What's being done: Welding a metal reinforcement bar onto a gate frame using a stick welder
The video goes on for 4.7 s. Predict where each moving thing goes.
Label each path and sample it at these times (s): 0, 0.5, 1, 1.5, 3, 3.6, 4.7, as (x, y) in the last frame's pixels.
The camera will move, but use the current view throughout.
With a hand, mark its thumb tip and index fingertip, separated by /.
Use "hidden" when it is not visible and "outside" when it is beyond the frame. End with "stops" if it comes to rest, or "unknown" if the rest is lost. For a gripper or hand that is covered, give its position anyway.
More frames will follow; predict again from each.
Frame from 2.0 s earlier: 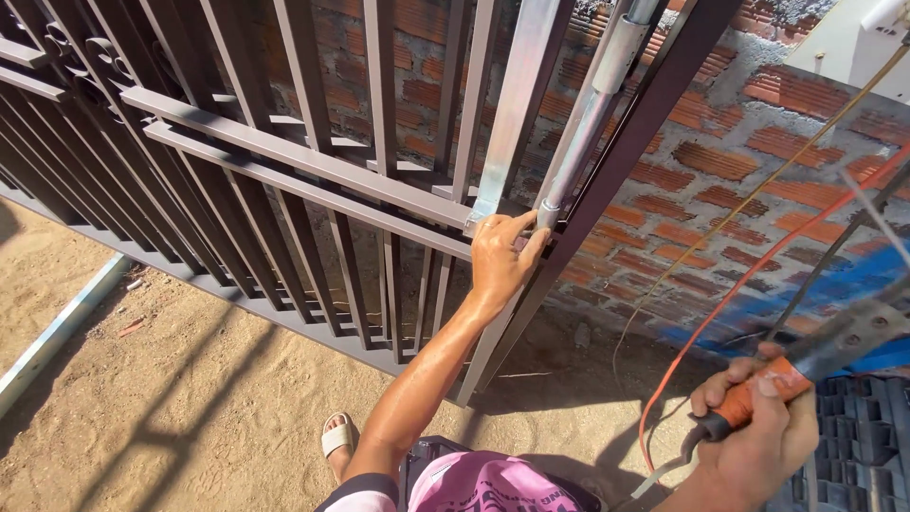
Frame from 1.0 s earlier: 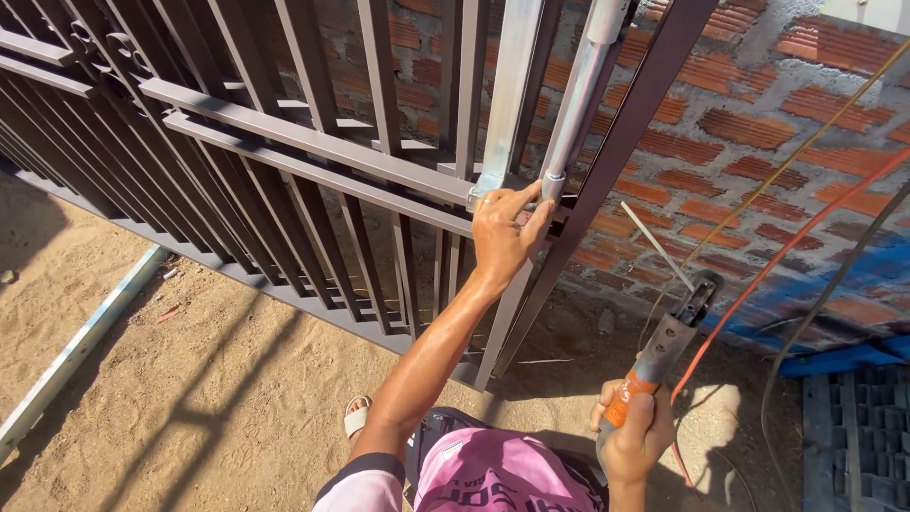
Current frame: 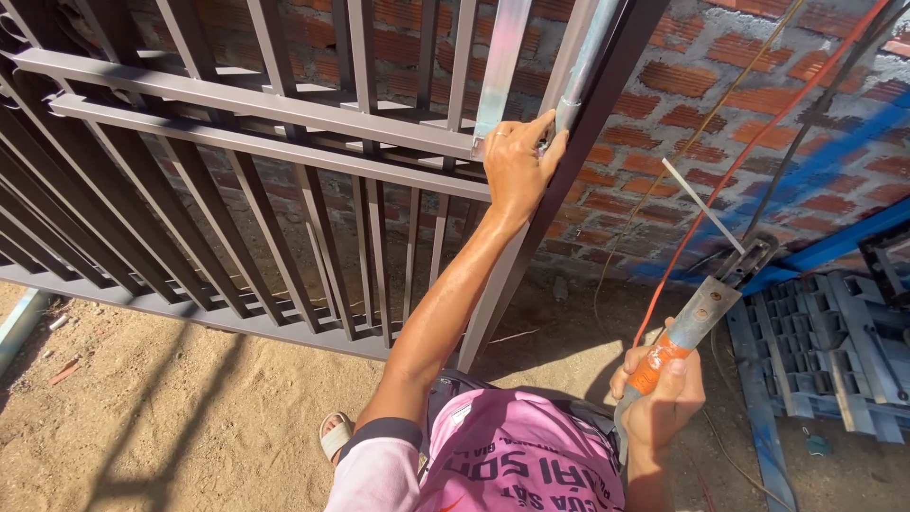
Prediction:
orange-handled electrode holder with welding rod: (700, 317) (712, 328) (709, 324) (700, 279) (657, 219) (647, 212) (674, 193)
right hand: (680, 359)/(665, 320) (692, 370)/(675, 331) (692, 365)/(672, 329) (688, 316)/(655, 307) (674, 267)/(681, 241) (667, 259)/(681, 230) (697, 222)/(665, 223)

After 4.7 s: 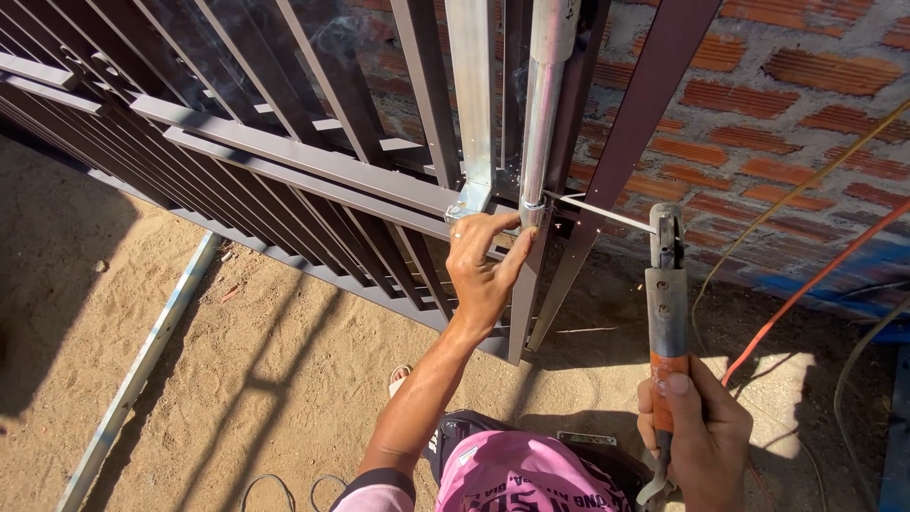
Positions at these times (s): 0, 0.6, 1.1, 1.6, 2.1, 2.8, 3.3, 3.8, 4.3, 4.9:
orange-handled electrode holder with welding rod: (667, 320) (706, 375) (647, 336) (640, 329) (626, 324) (631, 324) (620, 325) (637, 343) (618, 334) (617, 330)
right hand: (673, 374)/(651, 351) (685, 416)/(660, 411) (646, 400)/(668, 366) (639, 393)/(671, 364) (626, 384)/(662, 360) (631, 384)/(667, 360) (624, 380)/(658, 360) (636, 396)/(649, 370) (619, 390)/(650, 367) (621, 388)/(651, 364)

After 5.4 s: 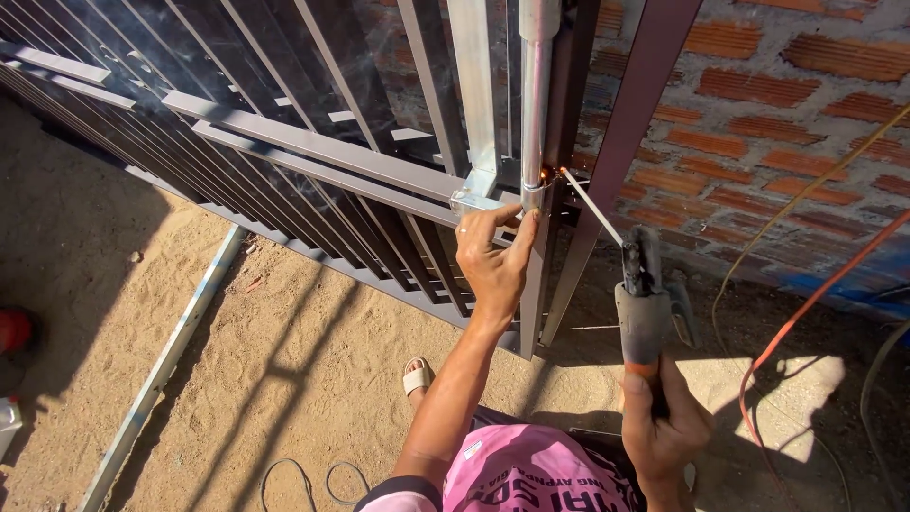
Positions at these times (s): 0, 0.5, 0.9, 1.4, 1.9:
orange-handled electrode holder with welding rod: (643, 323) (616, 314) stops
right hand: (636, 376)/(652, 353) (617, 371)/(649, 348) stops

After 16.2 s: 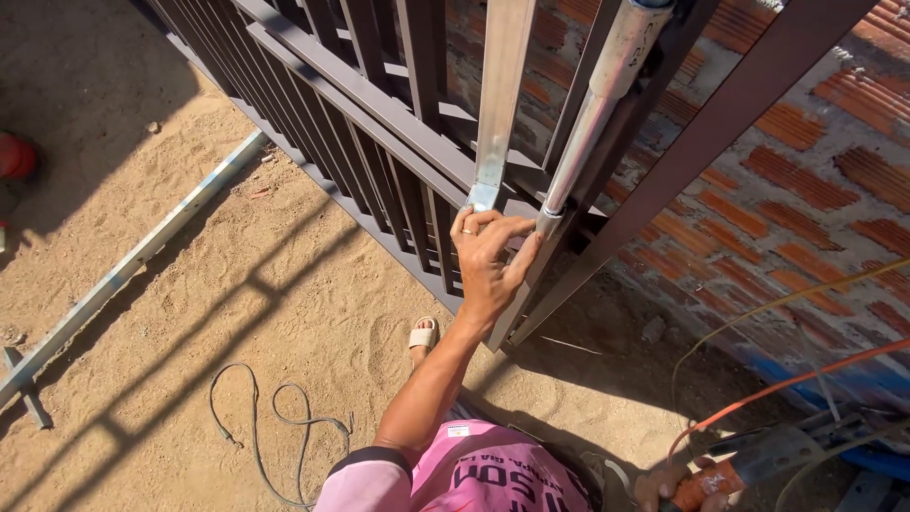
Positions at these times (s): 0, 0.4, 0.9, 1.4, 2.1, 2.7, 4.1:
orange-handled electrode holder with welding rod: (768, 459) (766, 458) (702, 410) (694, 413) (703, 447) (682, 453) (642, 385)
left hand: (542, 236)/(535, 223) (544, 233)/(530, 225) (543, 231)/(529, 224) (535, 227)/(528, 216) (521, 224)/(485, 148) (520, 225)/(490, 176) (507, 233)/(503, 227)
right hand: (720, 497)/(703, 461) (727, 498)/(701, 449) (657, 454)/(659, 418) (652, 457)/(653, 417) (626, 475)/(651, 435) (610, 476)/(642, 446) (590, 432)/(617, 395)

